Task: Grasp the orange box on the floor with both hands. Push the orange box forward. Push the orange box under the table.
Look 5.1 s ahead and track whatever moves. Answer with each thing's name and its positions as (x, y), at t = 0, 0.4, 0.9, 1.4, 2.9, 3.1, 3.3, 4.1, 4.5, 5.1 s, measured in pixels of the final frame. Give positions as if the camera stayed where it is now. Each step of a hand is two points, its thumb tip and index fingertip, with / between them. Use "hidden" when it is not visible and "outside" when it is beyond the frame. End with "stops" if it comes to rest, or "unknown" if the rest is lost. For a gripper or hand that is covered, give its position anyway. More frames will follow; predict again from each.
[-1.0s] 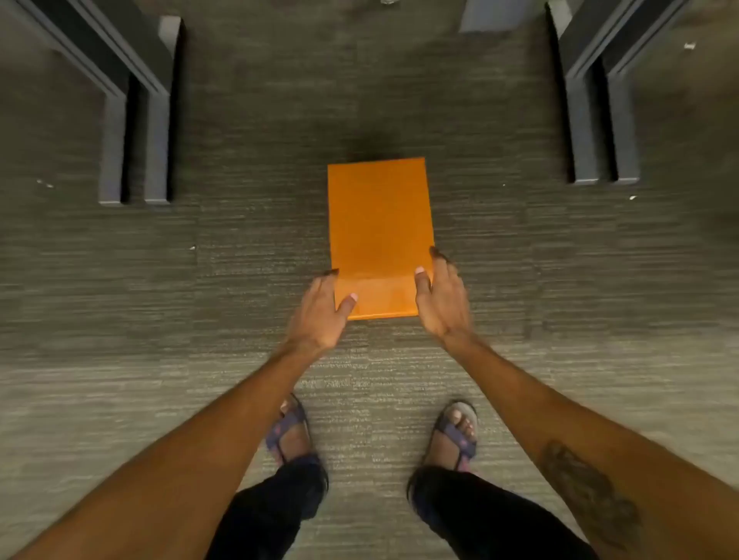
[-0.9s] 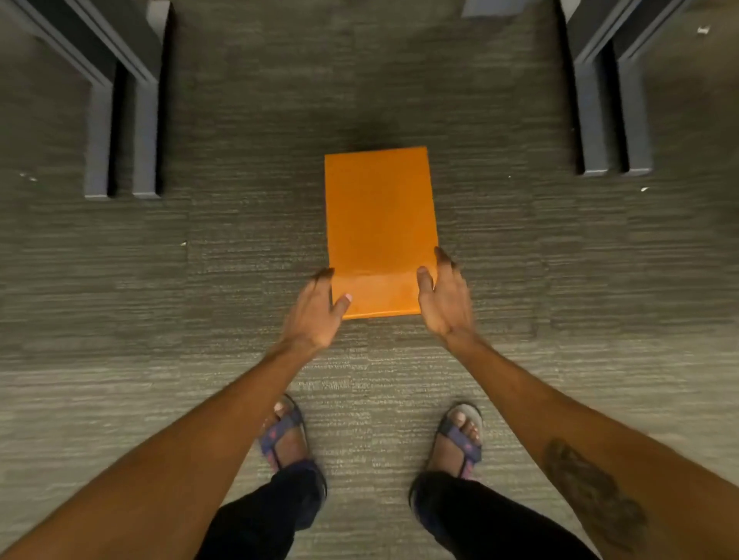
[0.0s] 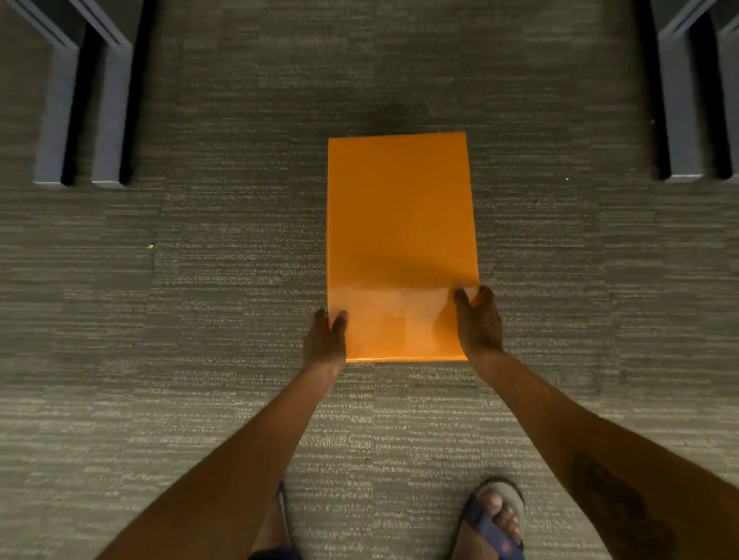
orange box: (402, 245) (398, 242) (333, 201) (268, 141) (246, 127) (246, 127) (246, 127) (229, 111) (172, 76) (125, 56)
left hand: (341, 309)/(331, 312) (330, 308)/(336, 305) (259, 278)/(274, 278) (201, 207)/(214, 210) (183, 183)/(170, 180) (183, 173)/(175, 176) (185, 170)/(176, 176) (176, 166)/(191, 173) (119, 129)/(139, 139) (78, 114)/(94, 113)
right hand: (460, 287)/(477, 285) (450, 280)/(462, 282) (394, 241)/(407, 245) (324, 179)/(343, 187) (290, 174)/(324, 160) (295, 173)/(328, 160) (303, 174)/(334, 161) (292, 159)/(304, 166) (237, 126)/(252, 131) (192, 103)/(209, 111)

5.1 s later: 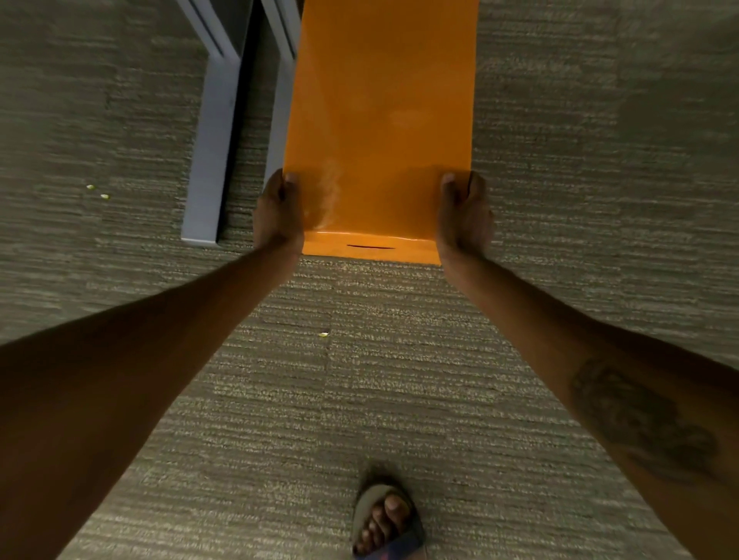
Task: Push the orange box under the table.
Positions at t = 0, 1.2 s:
orange box: (383, 106) (421, 186)
left hand: (285, 175)/(291, 168) (456, 282)/(420, 236)
right hand: (453, 175)/(457, 180) (508, 294)/(524, 244)

